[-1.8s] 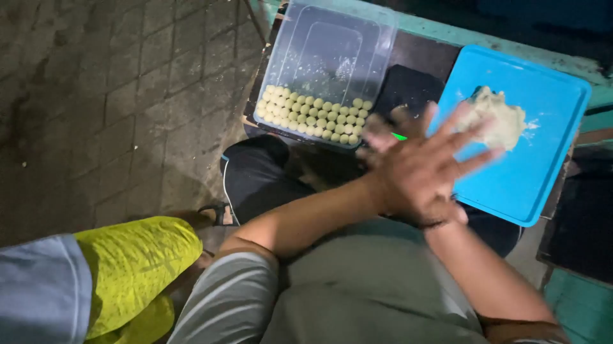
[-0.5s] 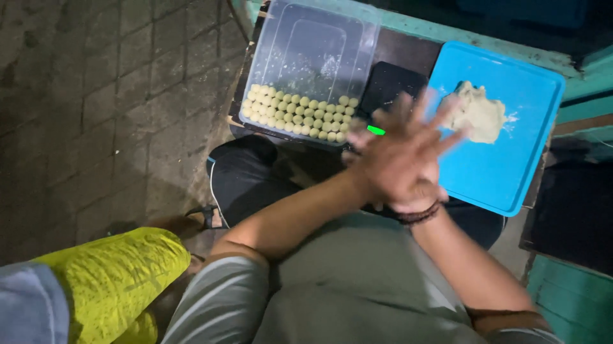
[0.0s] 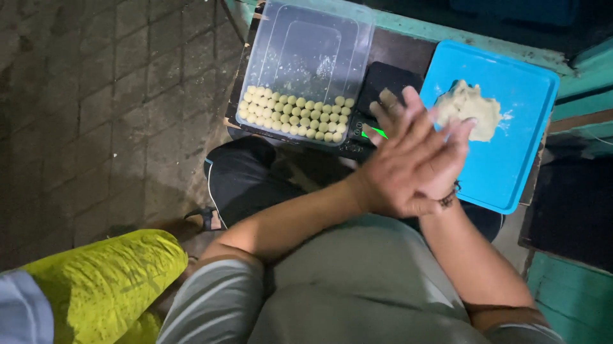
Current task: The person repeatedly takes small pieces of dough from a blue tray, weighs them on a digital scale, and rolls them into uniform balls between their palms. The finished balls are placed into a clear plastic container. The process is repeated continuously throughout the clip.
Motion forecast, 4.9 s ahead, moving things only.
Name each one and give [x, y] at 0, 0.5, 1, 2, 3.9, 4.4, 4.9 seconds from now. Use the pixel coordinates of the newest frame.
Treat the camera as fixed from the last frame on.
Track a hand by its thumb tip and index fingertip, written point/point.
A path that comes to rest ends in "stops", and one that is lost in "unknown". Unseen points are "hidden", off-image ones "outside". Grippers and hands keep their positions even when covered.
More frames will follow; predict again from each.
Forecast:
small dough ball: hidden hidden hidden [398, 148] [327, 106] stops
left hand: [435, 217]/[457, 148] [427, 160]/[432, 108] [429, 213]/[460, 148] [400, 156]/[403, 142] [389, 207]/[414, 198] [385, 202]/[407, 190] [394, 204]/[411, 187]
right hand: [474, 126]/[409, 91] [432, 132]/[397, 100] [452, 133]/[416, 99] [433, 132]/[393, 118] [494, 149]/[484, 160] unknown

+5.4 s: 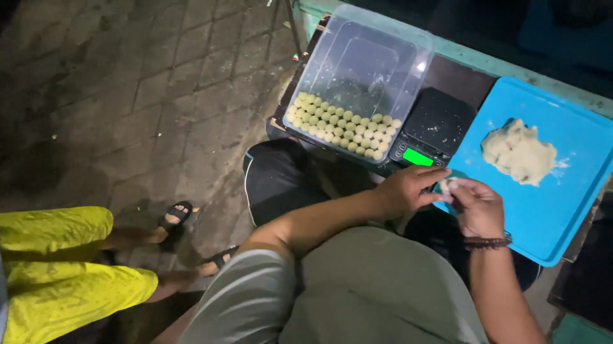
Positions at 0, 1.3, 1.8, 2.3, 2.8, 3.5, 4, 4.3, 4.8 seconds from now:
small dough ball: [445, 185] [440, 133] [435, 130] stops
left hand: [440, 200]/[448, 173] [426, 136]/[443, 128] [394, 197]/[398, 193] [380, 209]/[386, 206] [381, 205]/[384, 205] [378, 201]/[376, 204] [380, 201]/[384, 199] stops
right hand: [453, 183]/[457, 180] [482, 188]/[479, 186] [511, 173]/[528, 176] [519, 174]/[530, 175] [529, 174]/[529, 174] [439, 132]/[441, 131] [455, 129]/[456, 122] [444, 128]/[445, 117] [432, 143]/[425, 129]

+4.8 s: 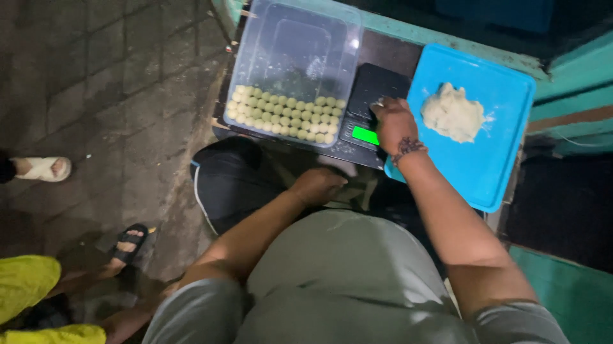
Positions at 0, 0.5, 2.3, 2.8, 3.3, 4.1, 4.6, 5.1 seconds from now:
small dough ball: [379, 104] [352, 125] hidden hidden hidden hidden [386, 144] [306, 92]
left hand: [340, 187]/[344, 183] [351, 131]/[350, 109] [416, 188]/[424, 120] [417, 193]/[432, 127] [420, 202]/[439, 142] [404, 165]/[411, 111] [388, 150]/[391, 135] [305, 97]/[303, 86]
right hand: [380, 120]/[372, 108] [356, 124]/[360, 121] [431, 129]/[374, 101] [424, 195]/[435, 136] [440, 129]/[395, 99] [377, 153]/[367, 133] [414, 120]/[380, 104] [438, 143]/[428, 139]

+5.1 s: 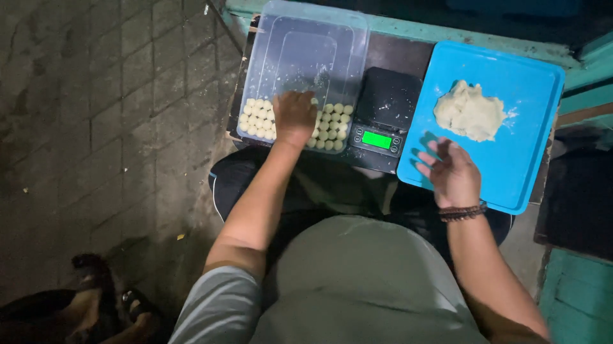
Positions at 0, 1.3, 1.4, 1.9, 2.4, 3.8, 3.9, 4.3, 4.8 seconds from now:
small dough ball: hidden hidden hidden [487, 137] [486, 140] [401, 116] stops
left hand: [315, 106]/[312, 95] [364, 184]/[366, 180] [364, 184]/[366, 181] [367, 193]/[368, 191] [361, 193]/[361, 191] stops
right hand: [453, 145]/[442, 141] [490, 137]/[496, 132] [491, 141]/[500, 134] [476, 138]/[489, 134] [489, 142]/[492, 139] [475, 137]/[490, 134] [477, 138]/[497, 135] [482, 138]/[495, 135] [481, 138]/[492, 138]

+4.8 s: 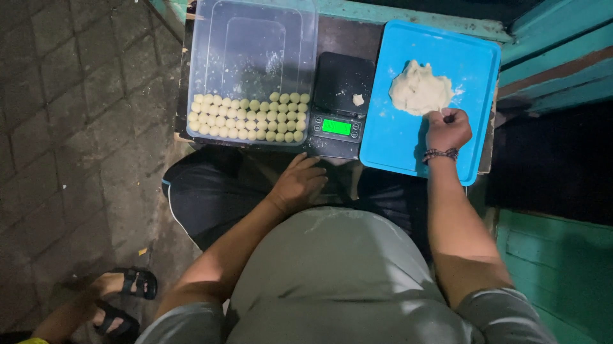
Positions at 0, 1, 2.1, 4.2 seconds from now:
left hand: [325, 183]/[325, 182] [324, 185]/[325, 183] [325, 185]/[326, 182] [367, 175]/[364, 109]
right hand: [435, 115]/[444, 114] [369, 99]/[369, 95] [377, 96]/[377, 90] [377, 117]/[334, 102]

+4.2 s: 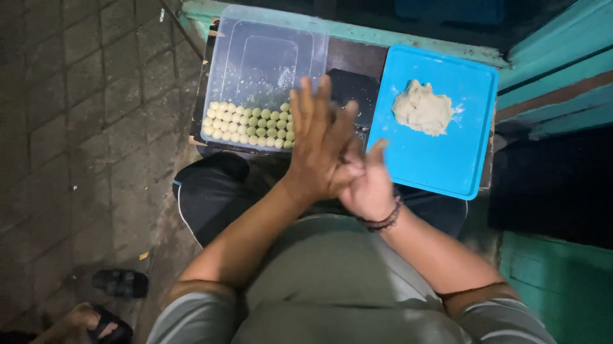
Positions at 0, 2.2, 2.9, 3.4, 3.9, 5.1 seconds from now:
left hand: [367, 177]/[366, 116] [366, 185]/[373, 148] [390, 177]/[393, 124] [378, 163]/[373, 104] [365, 154]/[362, 122] [279, 116]/[278, 108]
right hand: [378, 126]/[339, 112] [366, 133]/[327, 106] [406, 132]/[367, 96] [401, 145]/[373, 115] [356, 147]/[346, 144] [440, 148]/[439, 147]

